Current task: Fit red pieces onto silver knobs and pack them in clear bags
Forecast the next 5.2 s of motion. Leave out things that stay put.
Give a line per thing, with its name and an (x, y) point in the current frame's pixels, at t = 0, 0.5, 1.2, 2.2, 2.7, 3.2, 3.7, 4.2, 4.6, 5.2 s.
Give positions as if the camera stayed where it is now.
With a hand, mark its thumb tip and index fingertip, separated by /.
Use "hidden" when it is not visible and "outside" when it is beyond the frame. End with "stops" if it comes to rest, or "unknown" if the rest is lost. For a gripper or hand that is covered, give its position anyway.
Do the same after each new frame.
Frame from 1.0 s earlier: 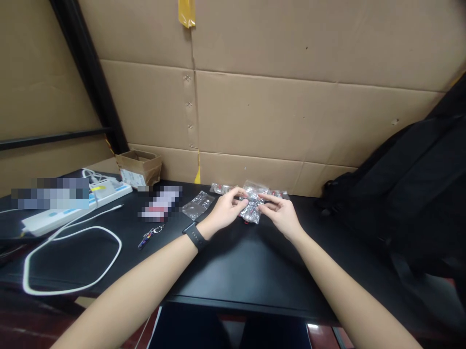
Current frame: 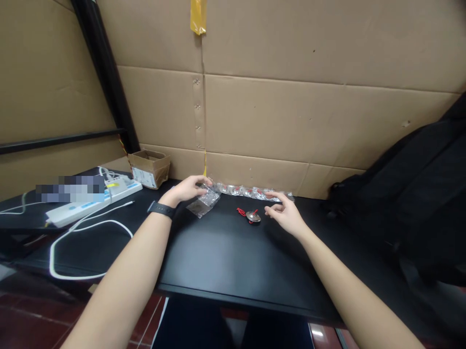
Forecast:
clear plastic bag: (207, 198) (210, 199) (213, 196) (215, 192) (206, 194) stops
round silver knob: (253, 215) (253, 215) (253, 215) (252, 215) (258, 203) (255, 198) (253, 204) (255, 205) (294, 207) (293, 217)
small red piece: hidden hidden hidden hidden (263, 203) (257, 203) (258, 208) (251, 206) (233, 204) (242, 212)
left hand: (208, 193)/(211, 187) (205, 204)/(207, 199) (212, 205)/(210, 198) (217, 200)/(211, 194) (255, 211)/(257, 198) (253, 208)/(255, 195) (254, 210)/(256, 195) (250, 210)/(254, 205) (230, 202)/(233, 203) (240, 211)/(246, 212)
right hand: (266, 208)/(265, 195) (265, 211)/(262, 201) (262, 214)/(258, 208) (258, 212)/(254, 211) (266, 200)/(265, 199) (260, 204)/(260, 201) (256, 212)/(257, 195) (257, 215)/(260, 197) (292, 214)/(290, 203) (297, 222)/(291, 214)

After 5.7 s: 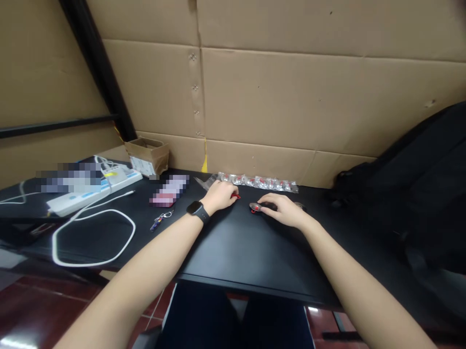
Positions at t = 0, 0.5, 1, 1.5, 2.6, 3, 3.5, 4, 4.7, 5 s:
clear plastic bag: (235, 179) (235, 179) (235, 179) (235, 179) (235, 179) (235, 179) (235, 179) (235, 179) (247, 178) (254, 177)
round silver knob: (255, 207) (257, 199) (258, 197) (263, 201) (299, 206) (298, 205) (300, 206) (300, 203) hidden hidden
small red piece: (254, 210) (261, 205) (266, 202) (262, 201) (236, 196) hidden hidden hidden hidden hidden
left hand: (237, 196)/(238, 196) (250, 195)/(257, 197) (261, 202)/(263, 199) (256, 204)/(259, 202) (231, 194)/(232, 196) (241, 191)/(239, 189) (248, 194)/(244, 187) (248, 194)/(246, 188) (246, 188)/(251, 171) (247, 185)/(257, 172)
right hand: (265, 209)/(259, 204) (261, 201)/(258, 201) (263, 197)/(262, 193) (256, 211)/(253, 193) (297, 213)/(294, 202) (296, 211)/(294, 203) (298, 213)/(294, 202) (295, 210)/(293, 201) (285, 203)/(282, 196) (268, 199)/(267, 186)

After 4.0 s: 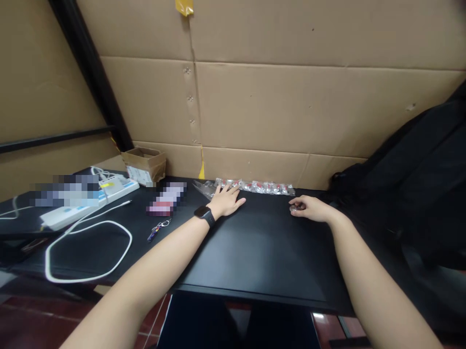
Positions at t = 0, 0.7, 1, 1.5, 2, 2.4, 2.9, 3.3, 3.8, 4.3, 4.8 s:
clear plastic bag: (234, 183) (244, 183) (250, 182) (259, 194) (259, 204) (260, 214) (256, 216) (259, 214) (254, 217) (256, 211) (258, 204)
left hand: (244, 199)/(242, 193) (242, 194)/(246, 177) (242, 191)/(251, 177) (250, 200)/(259, 187) (253, 198)/(256, 196) (258, 205)/(259, 200) (257, 204)/(259, 205) (258, 202)/(260, 204) (255, 197)/(257, 207) (254, 195)/(258, 202) (257, 199)/(256, 202)
right hand: (291, 213)/(289, 204) (281, 206)/(278, 199) (264, 204)/(262, 190) (262, 197)/(262, 183) (259, 205)/(264, 195) (258, 208)/(259, 206) (262, 209)/(259, 211) (264, 208)/(262, 210) (257, 206)/(258, 205) (262, 200)/(260, 199) (256, 207)/(260, 196)

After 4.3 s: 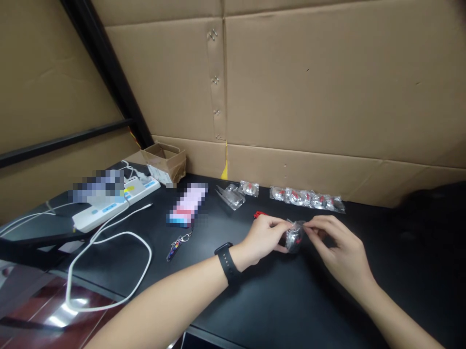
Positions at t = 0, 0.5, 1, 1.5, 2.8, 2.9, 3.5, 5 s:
clear plastic bag: (294, 237) (298, 227) (296, 235) (296, 232) (302, 227) (302, 226) (294, 215) (231, 196)
round silver knob: hidden hidden hidden hidden (296, 222) (296, 221) (308, 222) (308, 222)
left hand: (299, 223)/(301, 230) (303, 232)/(300, 231) (295, 228)/(294, 231) (276, 215)/(277, 220) (298, 231)/(285, 213) (298, 232)/(286, 215) (274, 207)/(268, 196) (237, 205)/(224, 195)
right hand: (308, 231)/(305, 227) (299, 239)/(304, 221) (303, 236)/(304, 235) (312, 230)/(320, 231) (311, 232)/(303, 225) (311, 232)/(303, 225) (320, 227)/(315, 222) (318, 227)/(314, 223)

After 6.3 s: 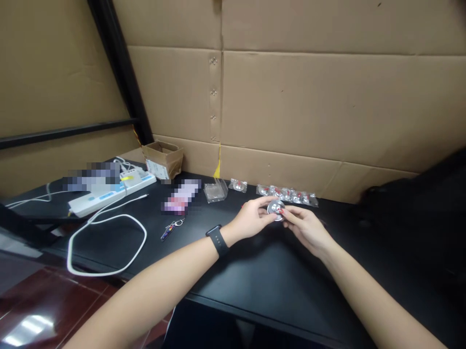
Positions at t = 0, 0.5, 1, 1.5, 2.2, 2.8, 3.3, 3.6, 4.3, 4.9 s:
round silver knob: (275, 208) (274, 217) (283, 217) (277, 215) (301, 207) (321, 224) (321, 226) hidden hidden hidden
round silver knob: (276, 213) (274, 221) (274, 233) (274, 234) (274, 234) (274, 234) (276, 234) (282, 222) (312, 211) (320, 223)
small red piece: (279, 211) (280, 213) (280, 215) (281, 217) (255, 197) (251, 208) (247, 207) stops
small red piece: hidden hidden (276, 236) (275, 236) (275, 236) (275, 236) (273, 234) (282, 224) (262, 214) (250, 208)
left hand: (280, 218)/(281, 199) (281, 231)/(279, 210) (277, 244)/(277, 226) (278, 218)/(277, 218) (253, 199)/(252, 200) (251, 206)/(252, 203) (277, 236)/(274, 237) (279, 223)/(281, 226) (256, 199)/(256, 201) (249, 207)/(250, 207)
right hand: (282, 213)/(277, 210) (283, 218)/(277, 216) (288, 214)/(284, 214) (282, 218)/(280, 214) (294, 216)/(295, 200) (321, 230)/(316, 219) (317, 225)/(314, 215) (284, 234)/(277, 213) (304, 217)/(302, 202) (320, 233)/(314, 217)

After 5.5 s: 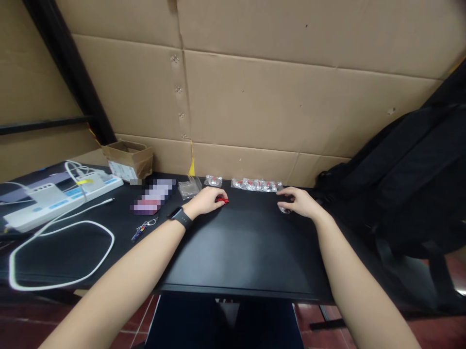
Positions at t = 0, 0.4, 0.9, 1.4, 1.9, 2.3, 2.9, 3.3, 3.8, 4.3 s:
clear plastic bag: (213, 180) (214, 180) (221, 179) (227, 179) (249, 207) (255, 204) (247, 191) (245, 194) (245, 192) (264, 188)
round silver knob: hidden hidden hidden (229, 179) (252, 205) (258, 201) (250, 192) (245, 194) (244, 191) (241, 198)
left hand: (226, 202)/(227, 201) (208, 180)/(212, 178) (210, 181)/(213, 182) (221, 183)/(224, 172) (246, 205)/(245, 204) (245, 208)/(243, 212) (233, 197)/(235, 195) (240, 197)/(242, 195) (240, 197)/(241, 197) (236, 196)/(236, 199)
right hand: (278, 204)/(275, 196) (225, 186)/(219, 182) (213, 184)/(213, 181) (231, 177)/(226, 177) (250, 201)/(246, 201) (258, 198)/(254, 196) (256, 189)/(254, 186) (252, 190)/(252, 187) (251, 191)/(252, 189) (272, 184)/(274, 182)

